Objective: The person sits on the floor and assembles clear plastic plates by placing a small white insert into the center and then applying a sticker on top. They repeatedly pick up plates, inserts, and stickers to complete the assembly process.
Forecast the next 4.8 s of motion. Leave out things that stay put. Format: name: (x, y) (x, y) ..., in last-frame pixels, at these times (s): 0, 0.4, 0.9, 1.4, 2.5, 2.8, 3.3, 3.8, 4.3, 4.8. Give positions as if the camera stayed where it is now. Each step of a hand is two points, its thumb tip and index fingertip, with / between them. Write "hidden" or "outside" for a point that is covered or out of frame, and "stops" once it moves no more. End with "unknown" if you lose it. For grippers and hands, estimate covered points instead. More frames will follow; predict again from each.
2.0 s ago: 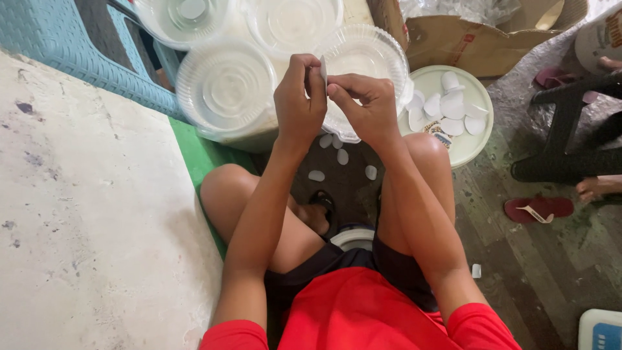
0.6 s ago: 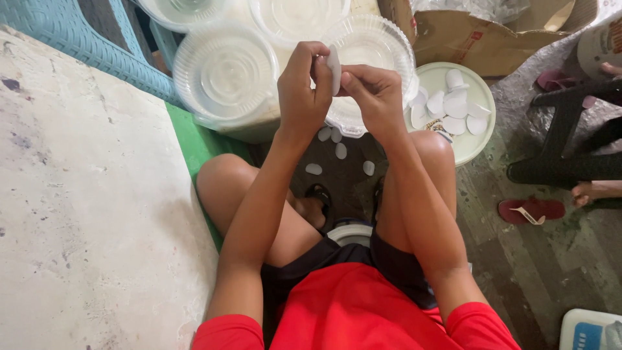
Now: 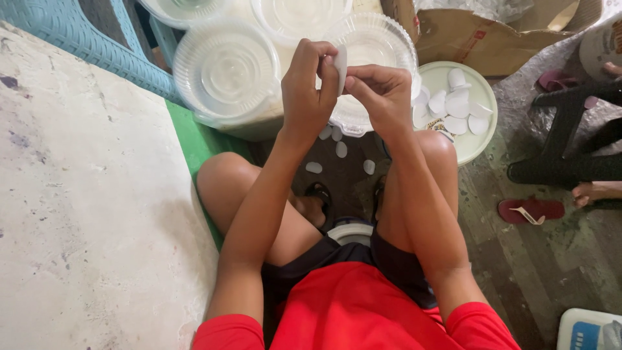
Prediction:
round Happy New Year 2026 sticker: (341, 68) (342, 68) (342, 67) (344, 68) (345, 63) (349, 69) (345, 75) (343, 71) (343, 71) (379, 65)
left hand: (326, 59)/(335, 58) (327, 60)/(336, 58) (329, 57)/(337, 57) (331, 58)/(340, 57) (332, 57)/(338, 56) (347, 76)/(349, 69) (342, 81)/(345, 81) (330, 80)/(326, 81) (317, 79)/(311, 75) (339, 83)/(336, 57)
right hand: (344, 79)/(338, 75) (345, 79)/(341, 76) (346, 79)/(341, 75) (347, 77)/(343, 74) (349, 82)/(350, 86) (348, 76)/(352, 83) (348, 80)/(348, 84) (356, 80)/(356, 84) (364, 68)/(363, 72) (391, 61)/(394, 52)

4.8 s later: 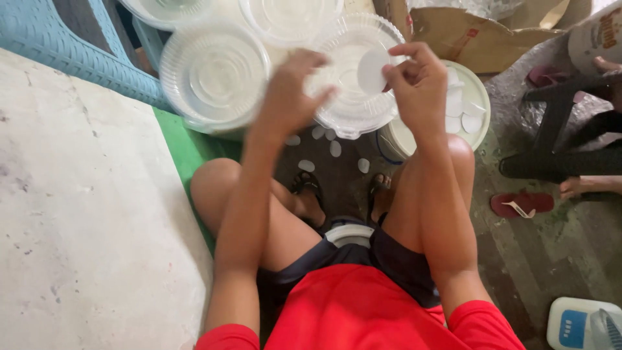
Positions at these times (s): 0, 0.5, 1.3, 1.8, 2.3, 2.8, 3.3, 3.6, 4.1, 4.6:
round Happy New Year 2026 sticker: (375, 72) (353, 78) (353, 68) (362, 53) (360, 66) (382, 58) (367, 51) (365, 58) (361, 65) (361, 64)
left hand: (334, 89)/(330, 63) (352, 76)/(348, 77) (334, 62)/(338, 61) (346, 50)/(348, 47) (343, 63)/(344, 64) (363, 64)/(358, 56) (352, 54)/(353, 44) (351, 60)/(353, 54) (345, 67)/(346, 65) (346, 69)/(349, 67)
right hand: (386, 67)/(390, 58) (371, 74)/(368, 65) (366, 68)/(368, 57) (378, 50)/(383, 36) (364, 67)/(365, 46) (387, 44)/(393, 42) (380, 52)/(388, 53) (378, 55)/(380, 58) (371, 60)/(373, 63) (374, 58)/(371, 61)

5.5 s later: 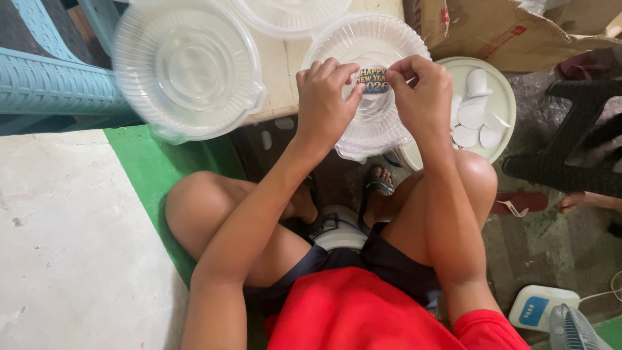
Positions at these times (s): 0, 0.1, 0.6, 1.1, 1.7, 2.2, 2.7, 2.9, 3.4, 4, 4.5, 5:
round Happy New Year 2026 sticker: (373, 80) (374, 80) (374, 82) (373, 79) (373, 80) (406, 125) (403, 135) (401, 132) (397, 112) (407, 112) (416, 90) hidden
clear ribbed plastic plate: (367, 83) (367, 83) (367, 83) (367, 83) (370, 87) (412, 100) (421, 95) (416, 93) (405, 62) (384, 128) (408, 126) (248, 98)
left hand: (361, 85)/(360, 69) (361, 86)/(360, 69) (366, 88)/(365, 71) (344, 75)/(320, 37) (353, 86)/(303, 54) (382, 125)/(349, 68) (381, 134)/(346, 81) (366, 130)/(326, 68) (269, 86)/(297, 68) (330, 96)/(316, 30) (308, 81)/(321, 31) (213, 76)/(223, 60)
right hand: (389, 73)/(387, 79) (390, 73)/(388, 78) (386, 74)/(387, 77) (410, 61)/(424, 49) (404, 99)/(432, 69) (458, 133)/(499, 92) (435, 131)/(487, 81) (439, 132)/(508, 91) (455, 108)/(531, 56) (488, 127)/(474, 73) (540, 107)/(496, 72) (500, 80)/(457, 23)

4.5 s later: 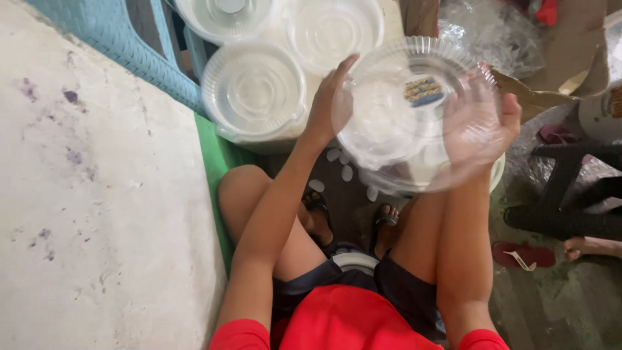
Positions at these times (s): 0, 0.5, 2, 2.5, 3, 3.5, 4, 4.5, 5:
clear ribbed plastic plate: (418, 114) (302, 95) hidden hidden hidden hidden hidden hidden hidden
clear ribbed plastic plate: hidden (382, 113) (382, 113) (382, 113) (382, 113) (382, 113) (387, 117) (395, 108) (361, 32)
round printed sticker with white backing: hidden hidden hidden hidden hidden hidden (440, 174) (442, 172) (457, 145)
left hand: (343, 93)/(358, 56) (282, 75)/(286, 73) (314, 102)/(300, 95) (382, 157)/(378, 134) (390, 162)/(390, 154) (378, 161)/(381, 162) (394, 164)/(394, 165) (398, 150)/(399, 142) (359, 77)/(369, 77)
right hand: (508, 95)/(475, 74) (479, 79)/(447, 52) (403, 133)/(405, 114) (436, 183)/(447, 160) (439, 176)/(443, 169) (443, 180)/(447, 171) (442, 181)/(444, 175) (436, 188)/(444, 177) (454, 150)/(453, 139)

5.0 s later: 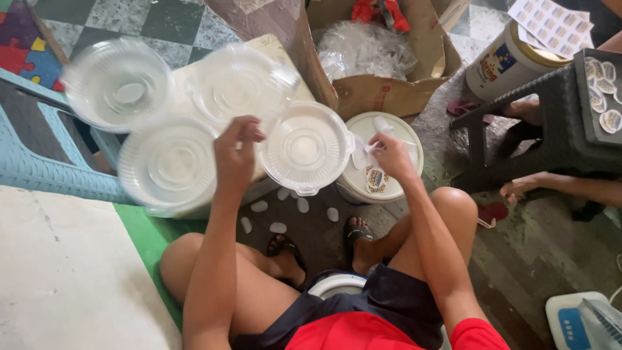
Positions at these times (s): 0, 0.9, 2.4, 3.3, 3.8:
clear ribbed plastic plate: (243, 89) (243, 110) (297, 125) (330, 76) (293, 140)
stack of clear plastic plates: (306, 148) (307, 177) (284, 166) stops
left hand: (251, 125)/(260, 122) (182, 119)/(194, 122) (243, 127)/(251, 134) (282, 138)/(294, 147) (228, 135)/(234, 105)
right hand: (372, 153)/(368, 144) (327, 145)/(333, 146) (346, 128)/(317, 122) (383, 123)/(352, 99) (358, 127)/(332, 135)

